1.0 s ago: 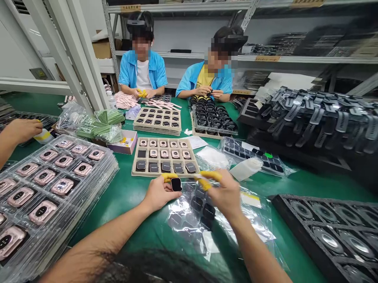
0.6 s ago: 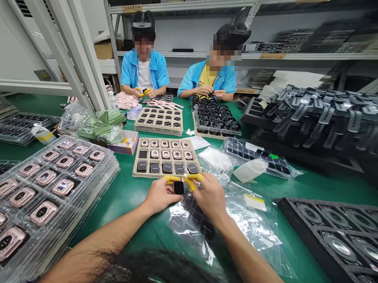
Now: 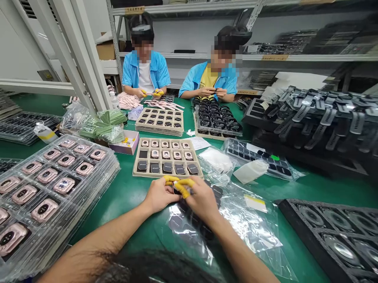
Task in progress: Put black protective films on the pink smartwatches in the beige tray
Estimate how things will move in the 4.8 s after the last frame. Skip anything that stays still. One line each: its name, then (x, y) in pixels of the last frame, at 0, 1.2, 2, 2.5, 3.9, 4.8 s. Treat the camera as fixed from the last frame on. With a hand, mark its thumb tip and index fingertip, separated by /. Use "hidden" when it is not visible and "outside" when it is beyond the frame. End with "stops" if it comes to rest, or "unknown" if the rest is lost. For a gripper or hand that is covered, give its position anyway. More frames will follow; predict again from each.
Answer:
pink smartwatch: (177, 189) (166, 171) (170, 175) (183, 207) (180, 195) (183, 193)
small white wiping cloth: (175, 184) hidden (196, 186) stops
clear plastic wrapper: (230, 228) (223, 226) (265, 229) (259, 228) stops
sheet of black protective films: (196, 216) (196, 216) (196, 216) (168, 247) (170, 221) (170, 221)
single black protective film: hidden hidden hidden hidden outside (184, 192)
left hand: (182, 200)/(178, 183) (174, 180)/(165, 166) (174, 181)/(169, 168) (182, 212)/(191, 200) (185, 208)/(185, 189) (183, 204)/(183, 188)
right hand: (186, 183)/(183, 183) (198, 185)/(204, 182) (240, 219)/(250, 202) (175, 274)/(172, 238) (218, 275)/outside (183, 187)/(187, 188)

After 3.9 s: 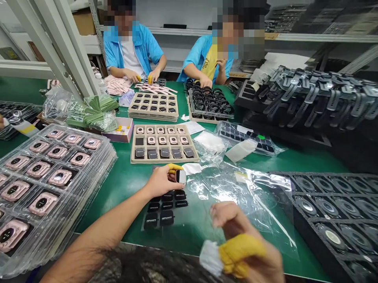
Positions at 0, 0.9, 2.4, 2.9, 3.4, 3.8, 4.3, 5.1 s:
pink smartwatch: (180, 176) (182, 175) (179, 175) (173, 161) (140, 141) stops
pink smartwatch: (151, 141) (151, 141) (151, 141) (151, 141) (151, 141) (152, 140) (169, 156) (168, 165)
single black protective film: (211, 258) (184, 174) (179, 174) (173, 161) (140, 141) stops
left hand: (184, 188)/(183, 172) (181, 185)/(181, 170) (185, 184)/(180, 169) (180, 170)/(171, 156) (139, 146)/(138, 133) (149, 145)/(152, 141) (167, 153)/(168, 150) (177, 165)/(169, 161)
right hand: (220, 238)/(216, 246) (183, 169)/(184, 170) (184, 180)/(177, 167) (186, 174)/(179, 166) (173, 184)/(167, 180) (172, 184)/(167, 179) (187, 176)/(183, 166) (234, 186)/(231, 182)

